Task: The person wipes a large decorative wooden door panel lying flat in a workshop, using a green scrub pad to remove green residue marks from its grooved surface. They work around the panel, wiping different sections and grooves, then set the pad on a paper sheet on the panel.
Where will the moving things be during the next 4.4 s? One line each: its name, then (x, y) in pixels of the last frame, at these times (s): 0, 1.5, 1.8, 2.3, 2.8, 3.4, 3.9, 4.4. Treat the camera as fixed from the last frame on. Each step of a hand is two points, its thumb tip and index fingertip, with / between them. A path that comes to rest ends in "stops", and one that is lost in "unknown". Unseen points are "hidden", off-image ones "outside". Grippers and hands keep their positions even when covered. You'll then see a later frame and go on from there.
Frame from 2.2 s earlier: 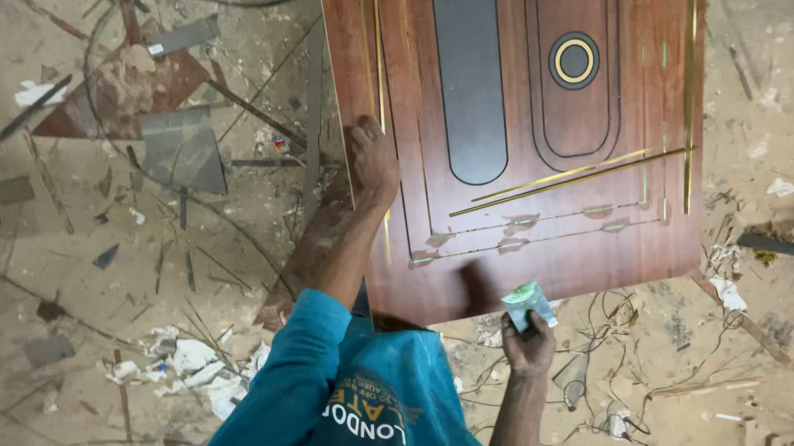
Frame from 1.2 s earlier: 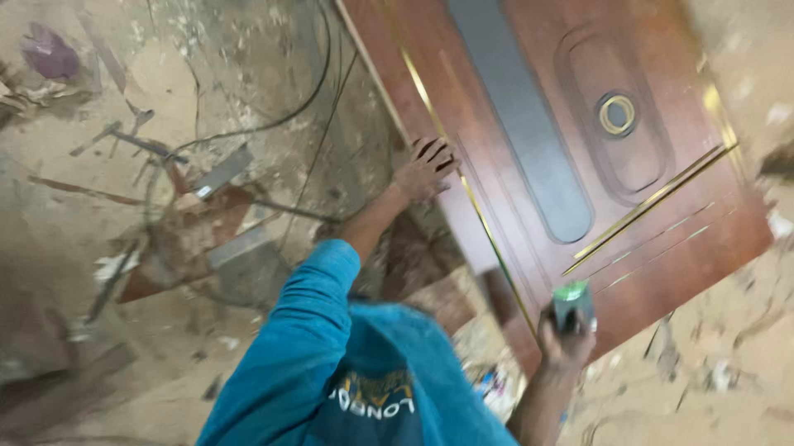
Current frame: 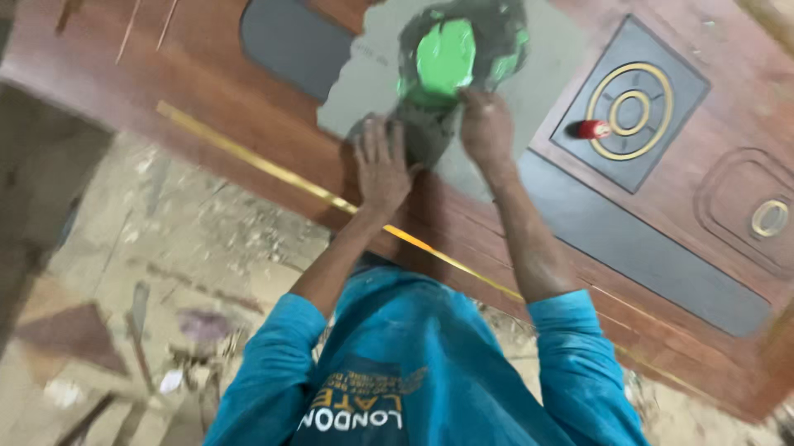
small dark scraper pad with green edge: (462, 89) (480, 233) (474, 219) (336, 134) outside outside outside outside
left hand: (423, 174)/(402, 136) (393, 163)/(364, 113) (407, 155)/(402, 116) (258, 174)/(260, 157) outside outside outside outside
right hand: (467, 107)/(460, 92) (479, 235)/(481, 227) (477, 224)/(481, 209) (338, 140)/(347, 125) (332, 10)/outside outside unknown

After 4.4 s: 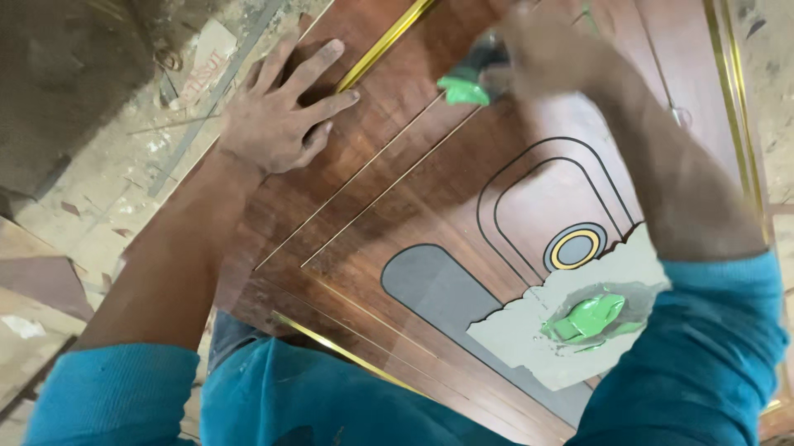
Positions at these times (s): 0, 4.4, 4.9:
small dark scraper pad with green edge: (475, 72) (330, 297) (459, 159)
right hand: (492, 64)/(474, 50) (345, 302)/(336, 289) (464, 172)/(455, 166)

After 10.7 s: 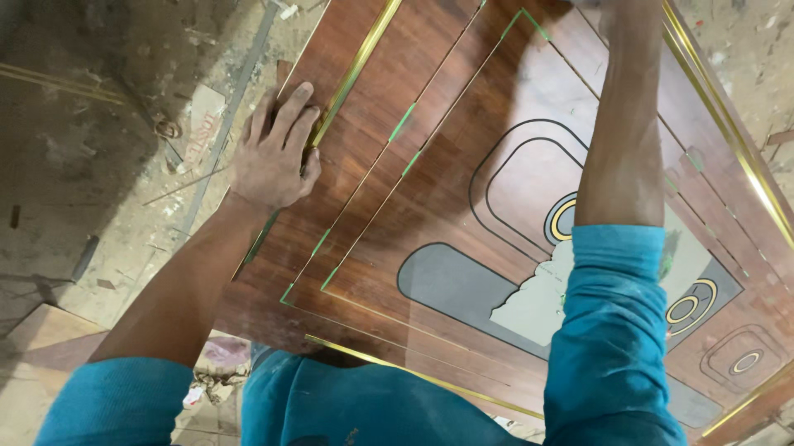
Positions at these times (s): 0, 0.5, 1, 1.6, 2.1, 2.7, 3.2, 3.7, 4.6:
small dark scraper pad with green edge: hidden hidden (432, 69) (338, 301) (598, 293) (534, 284) (408, 304) (376, 310) (343, 296)
left hand: (314, 153)/(314, 111) (310, 154)/(310, 111) (314, 150)/(313, 107) (293, 138)/(294, 106) (468, 329)/(490, 305) (467, 346)/(477, 319) (242, 302)/(245, 289) (266, 226)/(242, 195) (276, 221)/(246, 193)

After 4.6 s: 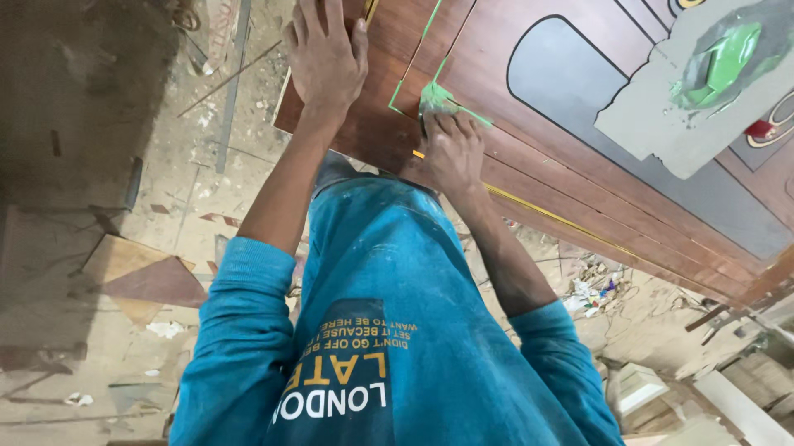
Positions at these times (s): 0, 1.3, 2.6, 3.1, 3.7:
small dark scraper pad with green edge: (438, 107) (451, 150) (461, 123) (460, 106) (425, 85)
left hand: (363, 15)/outside (355, 20)/(329, 10) (352, 8)/outside (362, 8)/outside (367, 5)/outside
right hand: (426, 135)/(425, 113) (442, 177)/(438, 158) (470, 117)/(474, 122) (459, 92)/(466, 95) (429, 74)/(429, 63)

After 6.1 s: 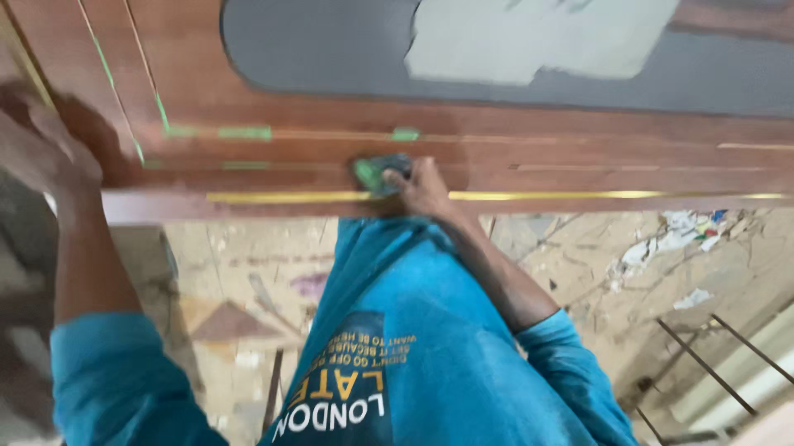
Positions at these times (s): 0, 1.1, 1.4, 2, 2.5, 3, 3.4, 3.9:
small dark scraper pad with green edge: (382, 172) (584, 131) (522, 150) (527, 125) (681, 144) (671, 143) (598, 137) (732, 150)
right hand: (402, 167)/(410, 152) (600, 147)/(591, 138) (527, 167)/(525, 144) (536, 123)/(540, 128) (678, 152)/(679, 138) (673, 152)/(670, 145) (612, 145)/(614, 143) (738, 160)/(738, 145)

